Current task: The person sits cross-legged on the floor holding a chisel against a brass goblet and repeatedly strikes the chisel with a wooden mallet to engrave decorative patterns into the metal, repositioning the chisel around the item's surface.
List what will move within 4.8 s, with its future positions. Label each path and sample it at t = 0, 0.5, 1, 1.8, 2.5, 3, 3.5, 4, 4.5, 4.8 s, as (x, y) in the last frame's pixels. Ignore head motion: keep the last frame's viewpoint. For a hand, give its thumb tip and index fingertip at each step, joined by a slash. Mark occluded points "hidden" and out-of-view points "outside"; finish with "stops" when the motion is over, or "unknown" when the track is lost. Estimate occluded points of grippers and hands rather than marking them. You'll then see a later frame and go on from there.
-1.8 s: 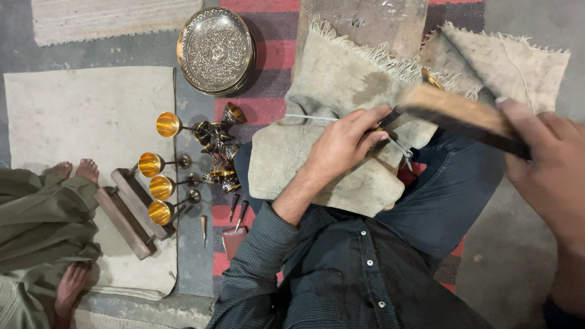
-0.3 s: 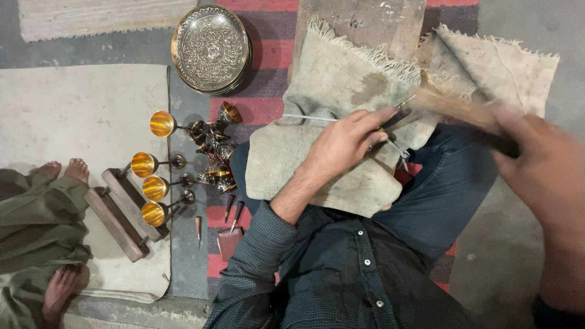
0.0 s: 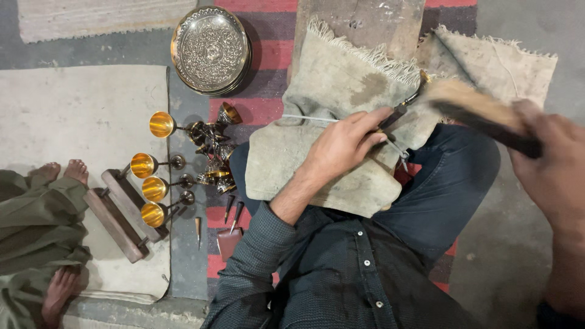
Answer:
wooden mallet stick: (484, 115) (490, 138) (503, 138) (488, 131) (466, 137) (534, 145) (480, 138) (539, 129) (495, 133) (511, 135)
dark-handled chisel: (390, 119) (376, 114) (396, 128) (397, 129) (396, 132) (400, 134) (396, 127) stops
left hand: (386, 139)/(392, 109) (381, 133)/(381, 99) (383, 147)/(397, 115) (385, 147)/(399, 118) (383, 147)/(401, 121) (385, 149)/(405, 122) (381, 145)/(394, 113) (383, 144)/(401, 113) (384, 145)/(403, 115) (384, 145)/(404, 117)
right hand: (497, 141)/(520, 107) (487, 174)/(515, 131) (472, 172)/(513, 145) (471, 165)/(496, 149) (473, 168)/(496, 142) (467, 170)/(494, 157) (463, 186)/(501, 152) (472, 158)/(491, 155) (475, 164)/(492, 161) (478, 164)/(500, 153)

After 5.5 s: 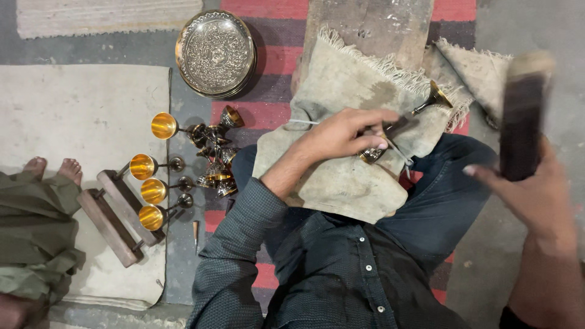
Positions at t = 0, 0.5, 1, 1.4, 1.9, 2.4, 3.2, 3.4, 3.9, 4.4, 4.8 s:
wooden mallet stick: (523, 117) (529, 127) (473, 139) (545, 142) (537, 137) (520, 140) (475, 140) (497, 135) (531, 82) (521, 75) (489, 90)
dark-handled chisel: (393, 126) (405, 130) (409, 129) (408, 130) (407, 130) (409, 130) (406, 125) (380, 115) (379, 120) (382, 121) (381, 125)
left hand: (384, 147)/(397, 115) (392, 149)/(410, 119) (395, 148)/(412, 121) (395, 148)/(413, 120) (394, 147)/(412, 120) (395, 147)/(414, 121) (395, 140)/(414, 112) (381, 141)/(383, 106) (379, 141)/(375, 111) (381, 143)/(378, 112) (379, 146)/(378, 115)
right hand: (472, 170)/(506, 159) (459, 163)/(478, 161) (464, 158)/(481, 163) (475, 156)/(495, 157) (472, 154)/(496, 149) (476, 165)/(498, 154) (487, 176)/(507, 158) (477, 180)/(510, 154) (480, 129)/(489, 103) (500, 129)/(495, 101) (499, 130)/(515, 121)

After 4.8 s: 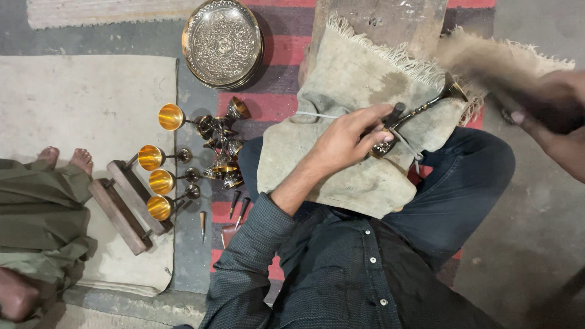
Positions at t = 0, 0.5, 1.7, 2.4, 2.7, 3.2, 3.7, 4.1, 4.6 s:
wooden mallet stick: (507, 80) (565, 88) (504, 69) (481, 208) (474, 198) (478, 191) (468, 189) (472, 195) (478, 185)
dark-handled chisel: (392, 117) (392, 121) (360, 101) (429, 148) (429, 150) (430, 149) (429, 151) (429, 151) (434, 130)
left hand: (389, 138)/(389, 107) (391, 141)/(393, 112) (362, 124)/(364, 95) (405, 160)/(432, 146) (404, 160)/(432, 144) (405, 160)/(432, 146) (406, 160)/(435, 147) (406, 160)/(433, 149) (417, 142)/(440, 125)
right hand: (516, 123)/(534, 113) (512, 128)/(528, 118) (460, 113)/(494, 96) (442, 233)/(464, 219) (440, 223)/(470, 210) (448, 211)/(478, 197) (448, 212)/(476, 197) (452, 214)/(478, 202) (453, 215)/(488, 190)

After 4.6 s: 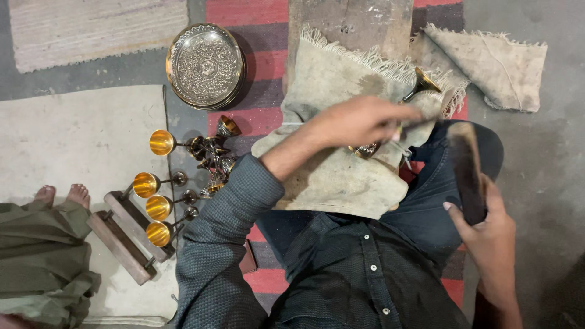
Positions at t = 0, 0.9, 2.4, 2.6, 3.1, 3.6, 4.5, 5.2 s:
wooden mallet stick: (468, 174) (479, 165) (480, 167) (482, 167) (478, 168) (477, 158) (525, 135) (498, 127)
dark-handled chisel: (416, 124) (413, 135) (415, 139) (415, 139) (416, 138) (415, 133) (394, 121) (396, 125)
left hand: (402, 138)/(421, 119) (391, 151)/(420, 129) (391, 151)/(420, 134) (390, 150)/(420, 134) (391, 149)/(420, 134) (394, 145)/(421, 128) (382, 144)/(396, 113) (385, 145)/(401, 116)
right hand: (449, 206)/(479, 177) (472, 195)/(497, 174) (479, 200)/(502, 172) (478, 198)/(503, 171) (472, 195)/(500, 174) (480, 191)/(504, 160) (488, 155)/(516, 144) (473, 158)/(501, 127)

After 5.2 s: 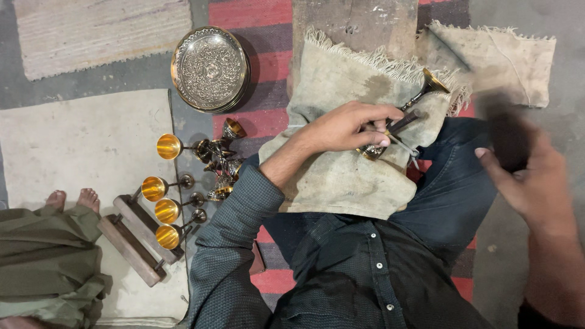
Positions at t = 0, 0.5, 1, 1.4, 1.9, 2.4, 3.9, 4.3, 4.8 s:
wooden mallet stick: (503, 123) (473, 131) (487, 135) (472, 130) (472, 127) (454, 128) (461, 111) (466, 104) (465, 98)
dark-handled chisel: (400, 123) (403, 123) (404, 123) (404, 122) (397, 117) (388, 118) (384, 119) (387, 115) (378, 113)
left hand: (389, 144)/(404, 115) (389, 146)/(406, 116) (390, 144)/(407, 117) (388, 139)/(406, 115) (390, 133)/(401, 105) (386, 137)/(386, 107) (384, 136)/(384, 108) (383, 135)/(384, 108) (380, 129)/(371, 102)
right hand: (478, 155)/(506, 124) (487, 169)/(504, 131) (484, 158)/(510, 133) (492, 171)/(506, 134) (495, 163)/(515, 134) (493, 156)/(493, 121) (496, 140)/(493, 97) (495, 135)/(495, 93) (517, 132)/(517, 94)

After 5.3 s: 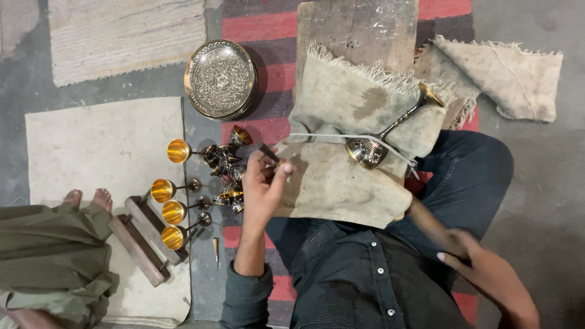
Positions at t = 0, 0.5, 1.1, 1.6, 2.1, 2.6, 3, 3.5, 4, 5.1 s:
wooden mallet stick: (437, 230) (416, 253) (406, 241) (513, 218) (521, 177) (479, 176) (468, 174) (521, 187) (460, 181) (514, 202)
dark-handled chisel: (270, 154) (287, 167) (341, 139) (402, 151) (407, 150) (411, 149) (413, 149) (413, 151) (416, 152) (420, 155)
left hand: (289, 165)/(277, 150) (300, 181)/(291, 163) (348, 163)/(340, 134) (388, 163)/(409, 141) (390, 163)/(411, 143) (392, 162)/(414, 144) (393, 161)/(416, 143) (392, 161)/(418, 143) (393, 162)/(421, 146) (395, 163)/(425, 150)
right hand: (443, 250)/(447, 231) (419, 88)/(431, 86) (407, 249)/(415, 224) (511, 260)/(513, 263) (448, 186)/(472, 183) (449, 191)/(472, 177) (454, 194)/(474, 177) (459, 196)/(471, 199) (453, 205)/(473, 190) (460, 203)/(485, 198)

